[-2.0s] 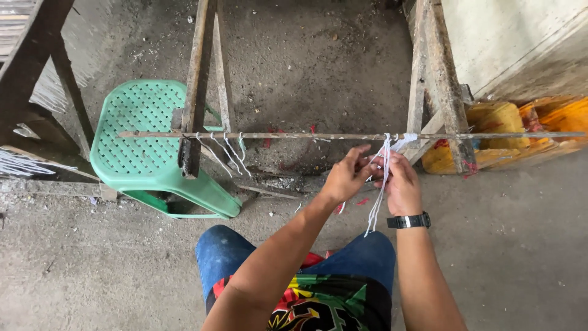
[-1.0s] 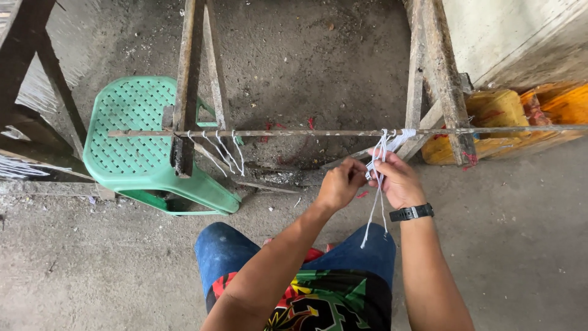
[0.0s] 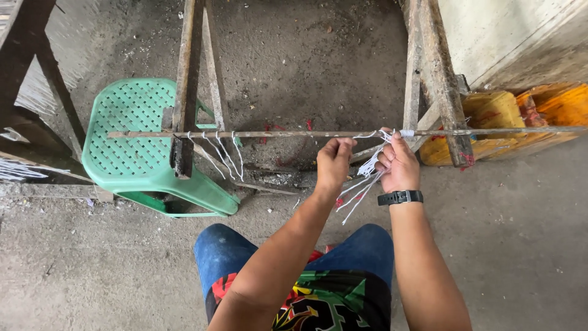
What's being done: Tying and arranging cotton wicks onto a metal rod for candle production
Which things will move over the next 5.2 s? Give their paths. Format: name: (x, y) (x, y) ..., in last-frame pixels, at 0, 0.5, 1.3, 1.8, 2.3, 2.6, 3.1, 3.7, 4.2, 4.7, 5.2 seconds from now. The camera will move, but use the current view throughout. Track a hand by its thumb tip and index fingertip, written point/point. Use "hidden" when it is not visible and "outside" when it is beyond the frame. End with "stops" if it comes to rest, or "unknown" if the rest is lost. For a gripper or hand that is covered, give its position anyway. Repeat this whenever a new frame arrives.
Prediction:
bundle of white cotton wicks: (375, 158) (377, 159) (376, 158) (374, 158) (382, 155) (386, 151) (385, 150) (374, 158) (370, 160) (364, 159) (366, 162)
white cotton wick: (352, 139) (279, 160) (240, 170) (257, 171) (243, 153) stops
white cotton wick: hidden hidden hidden hidden hidden hidden hidden (364, 154) (335, 145) stops
left hand: (346, 142)/(355, 144) (281, 151)/(290, 152) (239, 159)/(247, 158) (278, 207)/(275, 213) (362, 172)/(358, 162) (373, 171)/(371, 158) (366, 163)/(365, 156) (361, 156)/(364, 160) (329, 146)/(340, 149) stops
right hand: (397, 133)/(383, 129) (401, 133)/(387, 129) (400, 134)/(388, 132) (392, 138)/(385, 137) (381, 159)/(383, 156) (381, 158)/(384, 155) (381, 154)/(383, 151) (394, 137)/(383, 140) (390, 131)/(379, 130) (377, 140)/(372, 140) (378, 138)/(378, 144)

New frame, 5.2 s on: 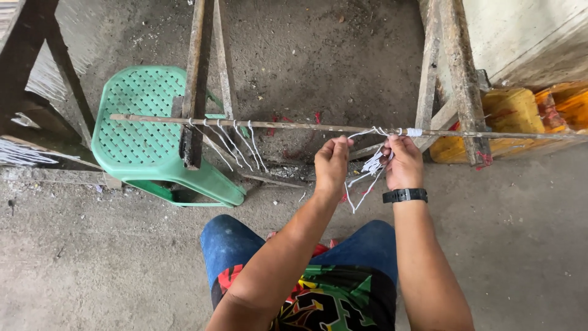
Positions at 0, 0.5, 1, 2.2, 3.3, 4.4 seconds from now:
bundle of white cotton wicks: (379, 158) (385, 152) (374, 160) (378, 153) (386, 146) (373, 160)
white cotton wick: (348, 140) (339, 148) (317, 152) (267, 150) (270, 144) (270, 144)
white cotton wick: hidden hidden hidden hidden (372, 134) (324, 147)
left hand: (341, 138)/(352, 142) (333, 133)/(343, 136) (316, 145)/(327, 147) (272, 178)/(273, 183) (370, 139)/(374, 139) (326, 138)/(338, 140)
right hand: (393, 133)/(393, 140) (396, 133)/(400, 139) (401, 124)/(390, 121) (400, 126)/(389, 123) (384, 147)/(389, 140) (397, 125)/(388, 125)

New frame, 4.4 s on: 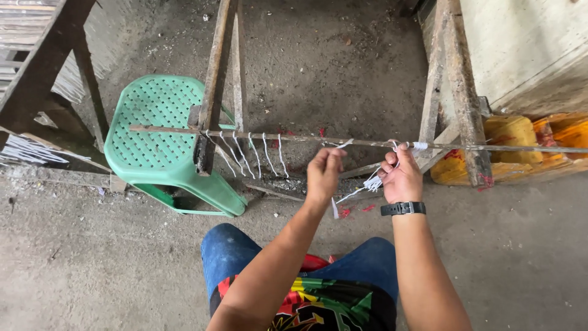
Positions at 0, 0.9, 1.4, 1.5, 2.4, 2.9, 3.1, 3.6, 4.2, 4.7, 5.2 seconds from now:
bundle of white cotton wicks: (379, 177) (378, 176) (400, 161) stops
white cotton wick: (333, 161) (293, 162) (298, 152) stops
white cotton wick: hidden hidden (375, 182) (375, 178) (365, 160) (313, 167) (309, 169) (303, 171) (325, 153) stops
white cotton wick: hidden hidden hidden hidden hidden hidden hidden hidden (414, 144) (368, 161) (336, 163)
left hand: (334, 152)/(346, 155) (298, 173)/(305, 176) (330, 193)/(327, 192) (357, 174)/(355, 169) (360, 154)/(367, 162) (302, 154)/(311, 156) (300, 158)/(310, 160) (302, 204)/(297, 205) (404, 152)/(392, 152) (351, 150)/(360, 153) (315, 152)/(327, 154)
right hand: (403, 144)/(394, 144) (404, 145)/(393, 142) (387, 172)/(384, 166) (385, 175)/(382, 170) (457, 149)/(460, 139) (458, 148)/(462, 140) (459, 148)/(462, 141) stops

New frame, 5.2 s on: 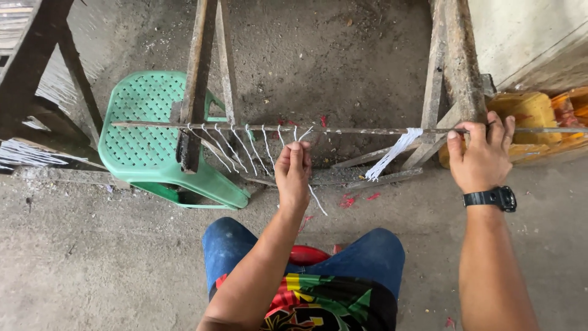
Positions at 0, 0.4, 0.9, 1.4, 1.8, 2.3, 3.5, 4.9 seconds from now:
bundle of white cotton wicks: (394, 153) (394, 153) (394, 153) (413, 138) (398, 158) stops
white cotton wick: (303, 161) (313, 159) (312, 153) stops
white cotton wick: hidden hidden hidden hidden (395, 158) (364, 164) (358, 180) (319, 173)
white cotton wick: hidden hidden hidden hidden (398, 153) (368, 159) (376, 181) (392, 169)
left hand: (296, 146)/(309, 148) (318, 184)/(324, 190) (376, 159)/(374, 159) (392, 146)/(391, 147) (378, 155)/(379, 152) (351, 162)/(351, 158) (351, 168)/(352, 170) (314, 145)/(323, 146)
right hand: (455, 133)/(462, 130) (455, 133)/(462, 130) (454, 134)/(462, 129) (455, 134)/(463, 128) (454, 133)/(463, 127) (502, 139)/(507, 125) (376, 154)/(371, 154) (399, 153)/(404, 137)

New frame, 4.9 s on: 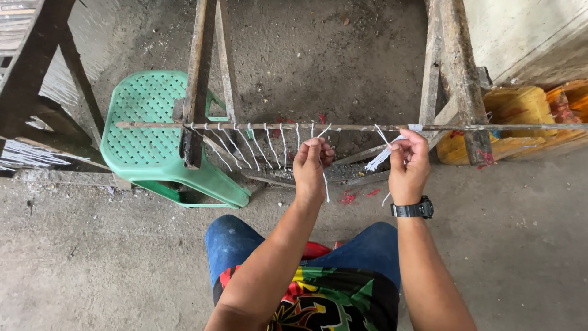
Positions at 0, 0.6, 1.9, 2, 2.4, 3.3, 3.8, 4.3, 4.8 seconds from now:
bundle of white cotton wicks: (386, 153) (386, 153) (386, 153) (386, 153) (386, 153) (403, 171) (408, 159) (430, 142) (430, 142)
white cotton wick: (392, 153) (351, 150) (338, 162) (338, 163) (368, 147) stops
white cotton wick: hidden hidden hidden hidden hidden hidden (389, 144) (380, 159) (378, 167)
white cotton wick: hidden hidden hidden hidden hidden hidden (392, 142) (383, 157) (381, 165)
white cotton wick: hidden hidden hidden hidden hidden hidden (394, 141) (385, 155) (383, 165)
left hand: (315, 140)/(323, 141) (320, 159)/(327, 163) (318, 202)/(314, 208) (315, 215)/(310, 217) (356, 182)/(353, 179) (398, 155)/(395, 152) (389, 149)/(392, 149) (383, 155)/(385, 154) (380, 159)/(384, 152)
right hand: (397, 145)/(403, 130) (356, 141)/(353, 136) (332, 201)/(331, 199) (334, 208)/(333, 204) (415, 153)/(419, 143) (406, 144)/(407, 145) (435, 134)/(434, 137) (410, 153)/(413, 147) (387, 147)/(389, 144)

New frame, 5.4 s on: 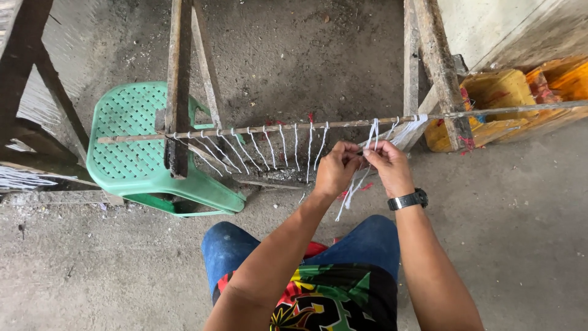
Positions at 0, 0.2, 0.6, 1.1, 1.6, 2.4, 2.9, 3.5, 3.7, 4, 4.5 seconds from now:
white cotton wick: (359, 158) (359, 155) (350, 150) (364, 152) (368, 141) (337, 151) (334, 156) (339, 133) stops
white cotton wick: (369, 156) (372, 149) (376, 156) (372, 156) (373, 159) (375, 160) (373, 160) (355, 138) (347, 138) (350, 143) (346, 148)
left hand: (359, 160)/(357, 150) (356, 160)/(356, 150) (346, 156)/(347, 146) (366, 164)/(365, 158) (367, 140)/(371, 139) (337, 152)/(340, 155) (329, 197)/(325, 202) (358, 138)/(363, 139) (348, 139)/(353, 143) (351, 151)/(352, 155) (349, 158)/(348, 160)
right hand: (365, 150)/(368, 147) (368, 150)/(370, 149) (378, 147)/(378, 147) (378, 147)/(376, 148) (377, 144)/(375, 147) (378, 144)/(379, 141) (376, 150)/(379, 147) (382, 147)/(381, 147) (381, 146)/(382, 145) (380, 144)/(380, 144) (368, 139)/(371, 138)

